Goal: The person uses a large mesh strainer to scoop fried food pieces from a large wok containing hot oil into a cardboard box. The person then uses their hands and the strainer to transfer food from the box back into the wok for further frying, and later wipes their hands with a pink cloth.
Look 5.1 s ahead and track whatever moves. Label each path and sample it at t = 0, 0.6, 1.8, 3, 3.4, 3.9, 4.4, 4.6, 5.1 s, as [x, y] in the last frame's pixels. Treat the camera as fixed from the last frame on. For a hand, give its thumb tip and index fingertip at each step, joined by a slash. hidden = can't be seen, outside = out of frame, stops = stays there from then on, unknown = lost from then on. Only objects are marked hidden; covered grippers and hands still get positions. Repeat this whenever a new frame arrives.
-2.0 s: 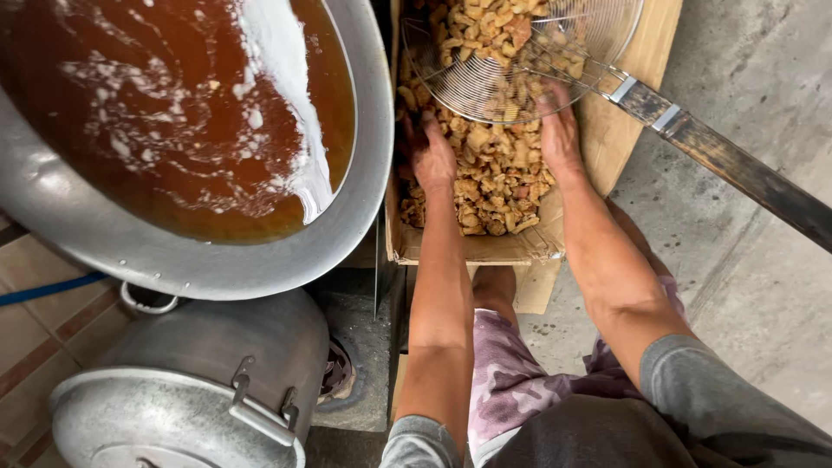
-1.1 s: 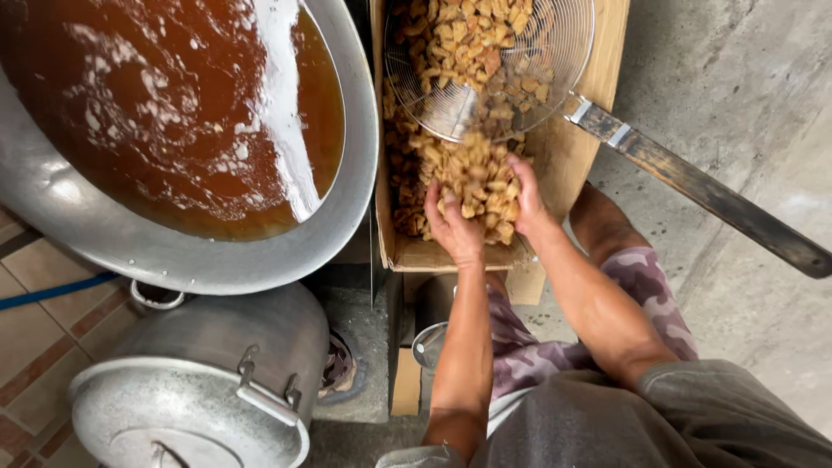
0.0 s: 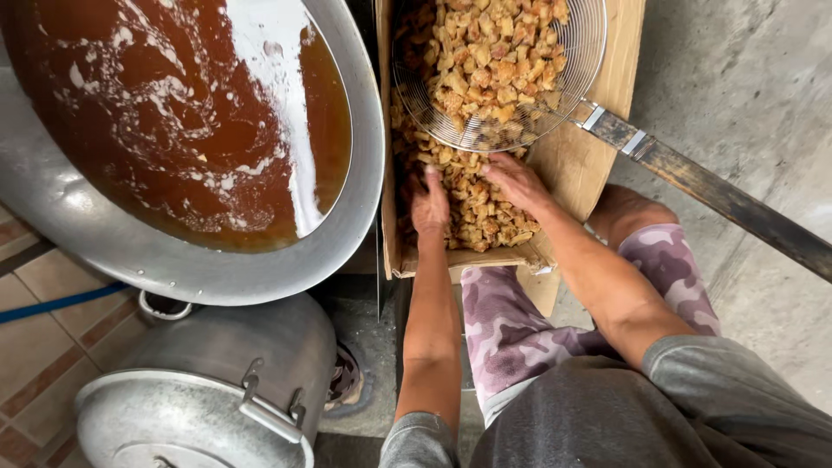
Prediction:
handful of fried food pieces: [473, 202] [467, 204] [478, 180] [507, 77] [498, 47] stops
left hand: [430, 160]/[406, 165] [424, 191]/[415, 181] [404, 131]/[393, 133] [463, 114]/[457, 91] [470, 122]/[489, 93] [501, 154]/[514, 129] [484, 352]/[465, 347] [496, 384]/[481, 381] [531, 404]/[516, 401]
right hand: [477, 164]/[486, 150] [480, 165]/[461, 154] [501, 130]/[502, 143] [559, 52]/[534, 58] [565, 92]/[543, 70] [527, 175]/[509, 158] [483, 338]/[479, 325] [498, 354]/[495, 334] [515, 367]/[512, 355]

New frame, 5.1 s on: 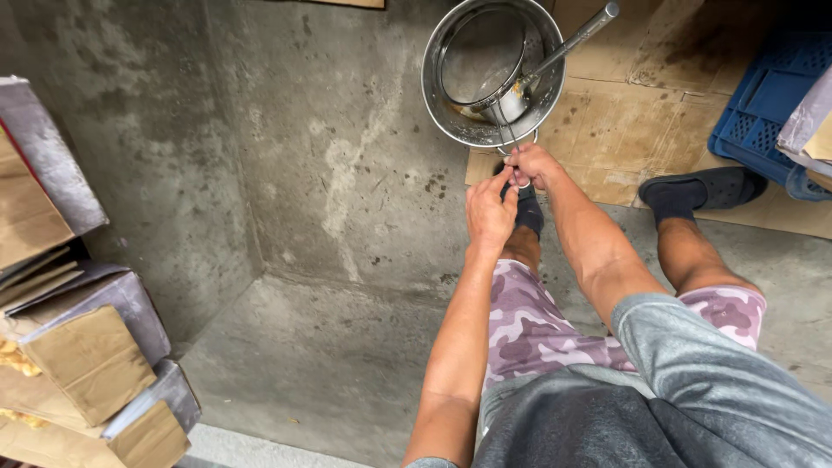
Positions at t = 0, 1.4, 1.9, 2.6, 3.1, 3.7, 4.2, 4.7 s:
fine mesh strainer with wire handle: [484, 58] outside outside outside hidden outside outside outside
left hand: [514, 188]/[510, 166] outside outside outside outside outside outside outside
right hand: [498, 156]/[501, 150] outside outside outside outside outside outside outside

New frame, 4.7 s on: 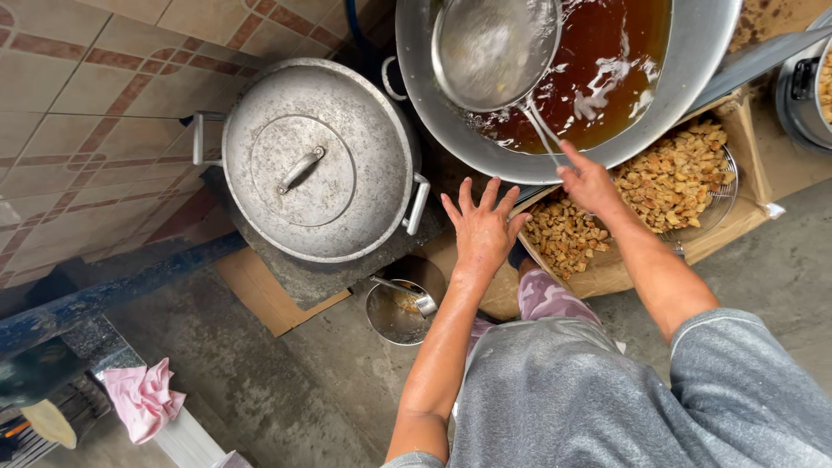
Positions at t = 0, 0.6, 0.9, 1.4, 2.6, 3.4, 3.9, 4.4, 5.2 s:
fine mesh strainer with wire handle: [497, 49] [678, 30] [609, 54] [502, 74] [505, 136] [524, 150] [565, 161] [512, 305] [398, 382]
left hand: [526, 218]/[514, 190] [523, 240]/[513, 213] [518, 238]/[508, 211] [502, 248]/[490, 223] [501, 273]/[493, 254] [497, 290]/[488, 271] [529, 283]/[522, 258] [517, 366]/[514, 347] [493, 424]/[482, 415]
right hand: [561, 167]/[564, 138] [707, 110]/[715, 66] [620, 143]/[624, 116] [535, 176]/[541, 152] [565, 223]/[568, 194] [579, 233]/[581, 204] [564, 242]/[578, 211] [545, 337]/[557, 302] [499, 380]/[491, 356]

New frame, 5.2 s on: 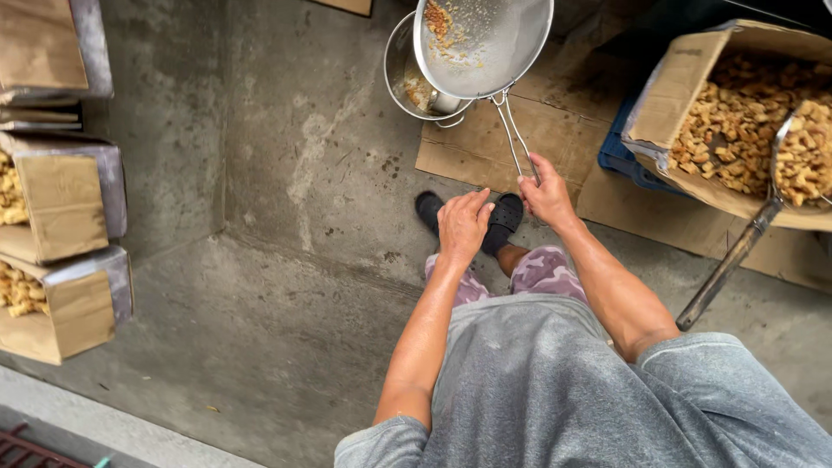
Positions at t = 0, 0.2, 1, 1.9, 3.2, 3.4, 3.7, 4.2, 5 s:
fine mesh strainer with wire handle: [484, 42] [465, 42] [438, 80] [393, 83] stops
pink cloth: outside outside outside outside outside [124, 6] [206, 64] [318, 206] [310, 244]
left hand: [491, 205]/[486, 190] [477, 198]/[471, 183] [437, 184]/[429, 171] outside outside [59, 47]/outside [232, 165]/[262, 110] [312, 241]/[323, 172] [290, 282]/[357, 228]
right hand: [522, 179]/[530, 155] [516, 158]/[521, 134] [477, 136]/[472, 117] outside outside outside [187, 79]/[176, 68] [289, 185]/[280, 164] [280, 261]/[293, 231]

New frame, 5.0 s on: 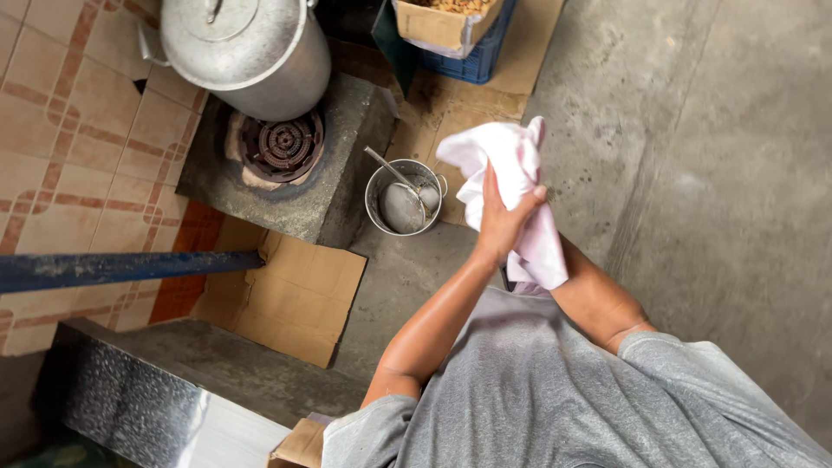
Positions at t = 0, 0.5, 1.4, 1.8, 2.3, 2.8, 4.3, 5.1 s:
pink cloth: [510, 189] [520, 215] [593, 202] [552, 218] [513, 250] [573, 195] [593, 183] [600, 142]
left hand: [542, 199]/[499, 159] [556, 222]/[531, 179] [625, 231]/[632, 223] [612, 207]/[620, 197] [575, 241]/[586, 228] [650, 197]/[640, 186] [631, 182]/[614, 171] [656, 175]/[635, 170]
right hand: [510, 172]/[487, 167] [549, 175]/[526, 163] [630, 168]/[593, 164] [592, 186]/[558, 187] [549, 246]/[514, 252] [639, 158]/[598, 155] [686, 150]/[648, 128] [662, 173]/[650, 145]

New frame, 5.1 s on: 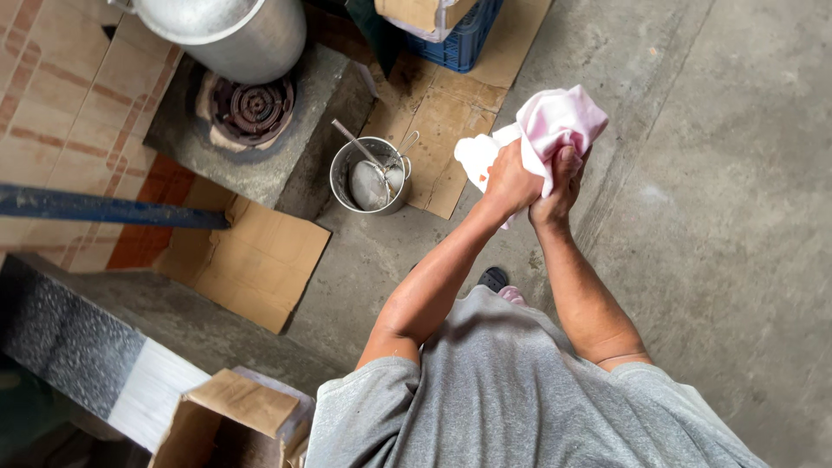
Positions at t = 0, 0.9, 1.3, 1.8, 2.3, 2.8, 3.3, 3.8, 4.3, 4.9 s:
pink cloth: [546, 134] [229, 218] [167, 303] [177, 352] [188, 349] stops
left hand: [555, 155]/[543, 151] [194, 281]/[162, 283] [126, 364]/[81, 384] [95, 384]/[99, 388] [107, 300]/[108, 298] [289, 183]/[289, 174] [476, 96]/[475, 91] outside outside outside
right hand: [567, 157]/[565, 131] [169, 281]/[146, 264] [102, 337]/[84, 341] [94, 363]/[88, 368] [127, 288]/[123, 286] [308, 181]/[301, 171] [486, 101]/[478, 92] outside outside outside

